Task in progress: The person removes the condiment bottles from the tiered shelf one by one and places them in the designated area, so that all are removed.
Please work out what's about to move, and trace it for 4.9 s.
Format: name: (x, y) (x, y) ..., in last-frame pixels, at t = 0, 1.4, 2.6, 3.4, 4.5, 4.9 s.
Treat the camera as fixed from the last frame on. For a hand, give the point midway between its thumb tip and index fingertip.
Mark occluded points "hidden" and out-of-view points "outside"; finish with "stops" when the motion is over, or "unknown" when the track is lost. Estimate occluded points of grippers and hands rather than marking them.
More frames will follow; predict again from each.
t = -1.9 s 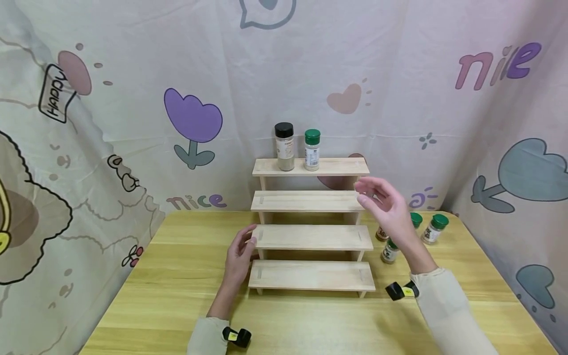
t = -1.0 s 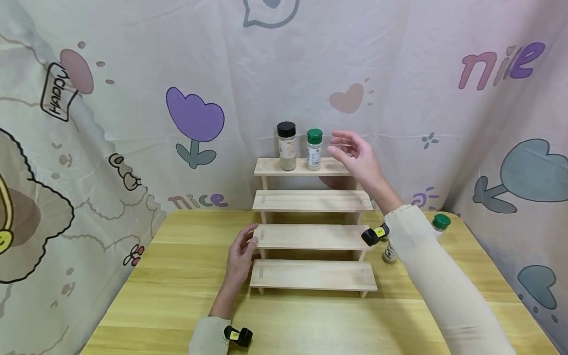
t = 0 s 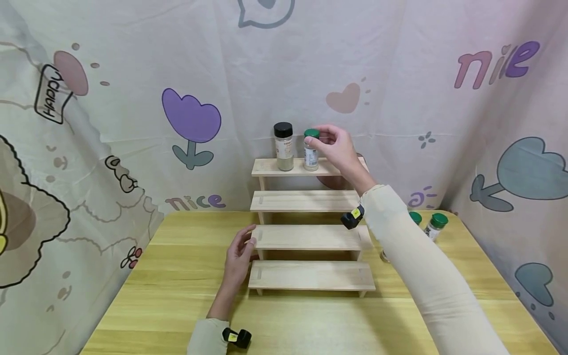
small green-capped spice bottle with white label: (311, 151) (353, 176) (400, 218) (419, 228) (409, 247) (408, 247)
right hand: (304, 134) (353, 161) (406, 207) (426, 219) (417, 240) (417, 237)

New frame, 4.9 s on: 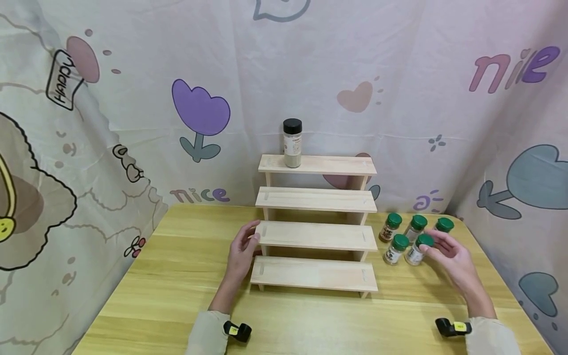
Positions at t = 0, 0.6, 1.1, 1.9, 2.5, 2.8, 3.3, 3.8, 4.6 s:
small green-capped spice bottle with white label: (419, 249) (431, 244) stops
right hand: (423, 241) (426, 226) (397, 224) (361, 187) (334, 160) (321, 145) (301, 126) (287, 118) (285, 122)

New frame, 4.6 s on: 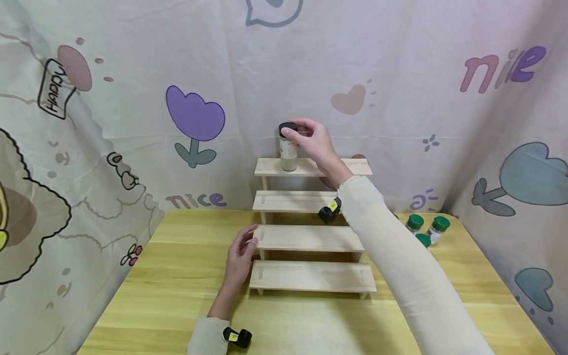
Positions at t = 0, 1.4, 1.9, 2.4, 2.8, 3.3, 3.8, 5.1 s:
tall black-capped spice bottle: (288, 147) (329, 161) (361, 174) (391, 196) (414, 213) (434, 226) (447, 229) (450, 249)
right hand: (279, 125) (327, 137) (365, 154) (402, 179) (430, 199) (449, 214) (465, 218) (463, 239)

